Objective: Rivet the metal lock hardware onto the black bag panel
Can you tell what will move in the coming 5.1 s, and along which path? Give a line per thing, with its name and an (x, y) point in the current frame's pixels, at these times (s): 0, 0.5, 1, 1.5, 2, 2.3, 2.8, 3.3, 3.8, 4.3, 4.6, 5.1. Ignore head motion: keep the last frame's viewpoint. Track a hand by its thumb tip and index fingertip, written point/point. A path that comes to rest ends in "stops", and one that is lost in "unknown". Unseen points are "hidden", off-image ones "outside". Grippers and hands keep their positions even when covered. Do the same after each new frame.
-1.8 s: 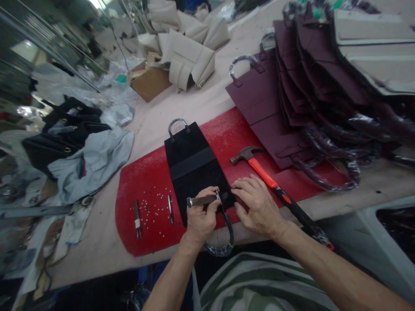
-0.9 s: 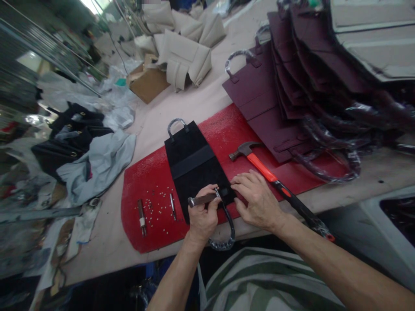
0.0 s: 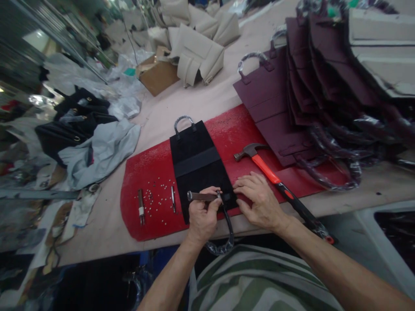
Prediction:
orange-handled claw hammer: (272, 178) (272, 178) (272, 178) (272, 178) (272, 178) (272, 178) (273, 184) (272, 187) (275, 180) (289, 199) (293, 211) (288, 202)
wide two-prong punch: (203, 197) (201, 202) (205, 201) (210, 200) (207, 197) (213, 196) (216, 195) (223, 186) (220, 189) (212, 194) (208, 200) (214, 199)
left hand: (218, 197)/(218, 195) (214, 202)/(215, 200) (217, 200)/(219, 197) (220, 199)/(221, 196) (220, 199)/(222, 196) (223, 200)/(224, 196) (224, 201)/(225, 200) (227, 200)/(228, 198) (226, 200)/(228, 197) (222, 202)/(221, 202) (221, 203)/(220, 200) (224, 200)/(225, 198)
right hand: (240, 200)/(233, 193) (237, 205)/(232, 198) (237, 201)/(233, 198) (239, 201)/(233, 198) (240, 199)/(236, 197) (265, 193)/(259, 192) (281, 201)/(282, 199) (271, 195)/(268, 195) (269, 186)/(280, 199) (286, 214)/(299, 231) (293, 224)/(297, 235) (291, 212)/(293, 224)

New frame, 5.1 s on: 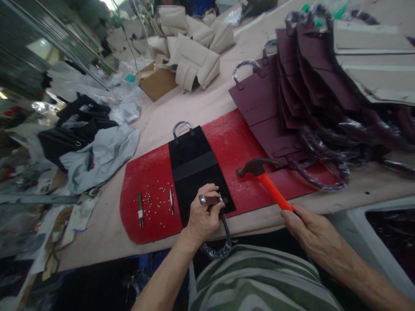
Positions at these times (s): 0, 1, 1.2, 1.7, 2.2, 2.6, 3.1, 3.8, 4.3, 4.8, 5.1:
orange-handled claw hammer: (281, 201) (339, 219) (286, 215) (262, 186) (263, 187) (261, 187) (266, 189) (279, 244) (293, 199) (249, 179) (249, 179)
wide two-prong punch: (210, 200) (221, 187) (219, 191) (214, 192) (220, 188) (216, 183) (218, 185) (223, 191) (222, 185) (221, 191) (174, 184)
left hand: (219, 201)/(221, 199) (221, 201)/(224, 199) (221, 202)/(223, 199) (215, 199)/(218, 197) (220, 202)/(225, 198) (218, 198)/(222, 195) (220, 201)/(223, 196) (222, 201)/(226, 197) (222, 202)/(226, 197) (223, 205)/(228, 200) (184, 191)/(186, 187)
right hand: (283, 211)/(286, 223) (298, 252)/(311, 252) (291, 232)/(309, 232) (265, 190)/(268, 199) (265, 191)/(268, 200) (265, 192)/(269, 202) (268, 198)/(281, 210) (294, 264)/(321, 262) (293, 218)/(310, 227) (231, 211)/(223, 193) (231, 209)/(223, 191)

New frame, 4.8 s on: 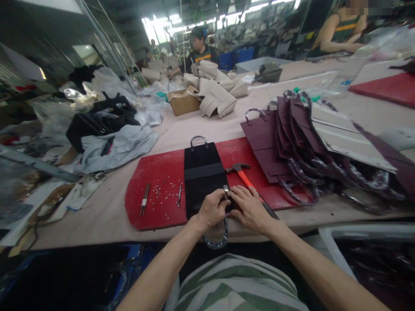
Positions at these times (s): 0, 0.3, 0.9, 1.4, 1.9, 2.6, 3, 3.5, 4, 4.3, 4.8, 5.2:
wide two-prong punch: (226, 192) (190, 178) (164, 184) (164, 190) stops
narrow two-prong punch: (145, 200) (145, 200) (145, 200) (145, 200) (145, 200) (145, 200) (144, 194) (177, 191) (191, 197) (193, 197) (198, 196) (200, 197)
left hand: (228, 202)/(233, 198) (202, 182)/(202, 181) (172, 194)/(171, 194) (188, 212)/(195, 213) (189, 213)/(198, 212) (152, 193)/(153, 191) (151, 199)/(145, 200) (189, 194)/(186, 193) (200, 201)/(200, 199) (201, 202)/(202, 199) (206, 202)/(208, 199) (206, 204)/(208, 201)
right hand: (233, 209)/(228, 194) (232, 208)/(228, 193) (225, 202)/(225, 201) (229, 203)/(221, 207) (227, 204)/(220, 208) (218, 203)/(216, 193) (218, 204)/(215, 194) (218, 205)/(216, 195) (218, 205)/(215, 194) (218, 205)/(216, 194) (218, 205)/(215, 194) (250, 195)/(251, 189)

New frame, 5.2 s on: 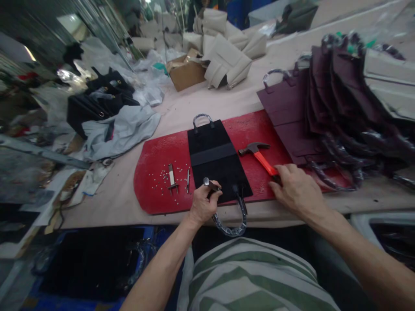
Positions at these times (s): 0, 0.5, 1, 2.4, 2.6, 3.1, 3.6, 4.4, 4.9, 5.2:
orange-handled claw hammer: (272, 172) (272, 162) hidden (268, 172) (268, 172) (268, 172) (267, 173) (356, 160) (264, 171) (272, 170)
narrow two-prong punch: (211, 185) (212, 187) (216, 185) (210, 186) (210, 186) (215, 181) (216, 182) (221, 182) stops
right hand: (270, 181)/(272, 174) (267, 166)/(271, 178) unknown

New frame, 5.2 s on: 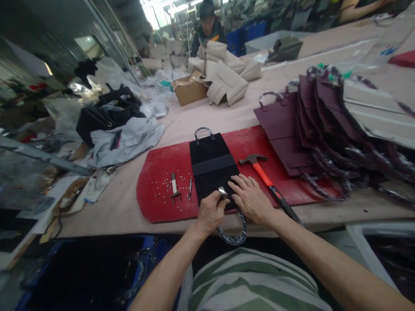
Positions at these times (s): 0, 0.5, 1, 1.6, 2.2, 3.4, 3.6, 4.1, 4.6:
orange-handled claw hammer: (268, 181) (268, 181) (268, 181) (268, 181) (268, 181) (268, 181) (268, 181) (271, 183) (283, 185)
narrow two-prong punch: (222, 193) (154, 180) (156, 186) (158, 192) stops
thin silver hole punch: (191, 189) (191, 189) (191, 189) (191, 183) (215, 188) (220, 191) (220, 194) (222, 195) (222, 191)
left hand: (225, 197)/(225, 196) (161, 188)/(159, 194) (178, 182)/(173, 187) (190, 189)/(188, 193) (219, 190)/(219, 191) (221, 197)/(224, 197) stops
right hand: (237, 192)/(232, 180) (235, 194)/(228, 183) (235, 192)/(229, 183) (235, 193)/(228, 183) (235, 194)/(229, 183) (236, 193)/(231, 184) (253, 187)/(252, 179) (269, 182)/(273, 193) (268, 198)/(279, 209)

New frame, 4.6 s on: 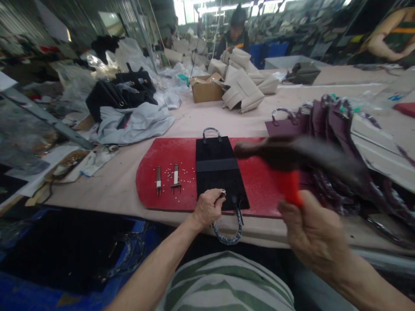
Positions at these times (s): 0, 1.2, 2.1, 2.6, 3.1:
black bag panel with handles: (218, 169) (218, 169) (218, 169) (214, 178) (98, 199)
orange-handled claw hammer: (293, 195) (268, 191) stops
thin silver hole punch: (223, 194) (189, 178) (189, 185) stops
left hand: (222, 201)/(225, 201) (193, 182)/(192, 181) (207, 215)/(205, 226) (209, 216)/(209, 219) outside
right hand: (275, 205)/(281, 218) (235, 197)/(231, 186) (237, 196)/(233, 188) unknown

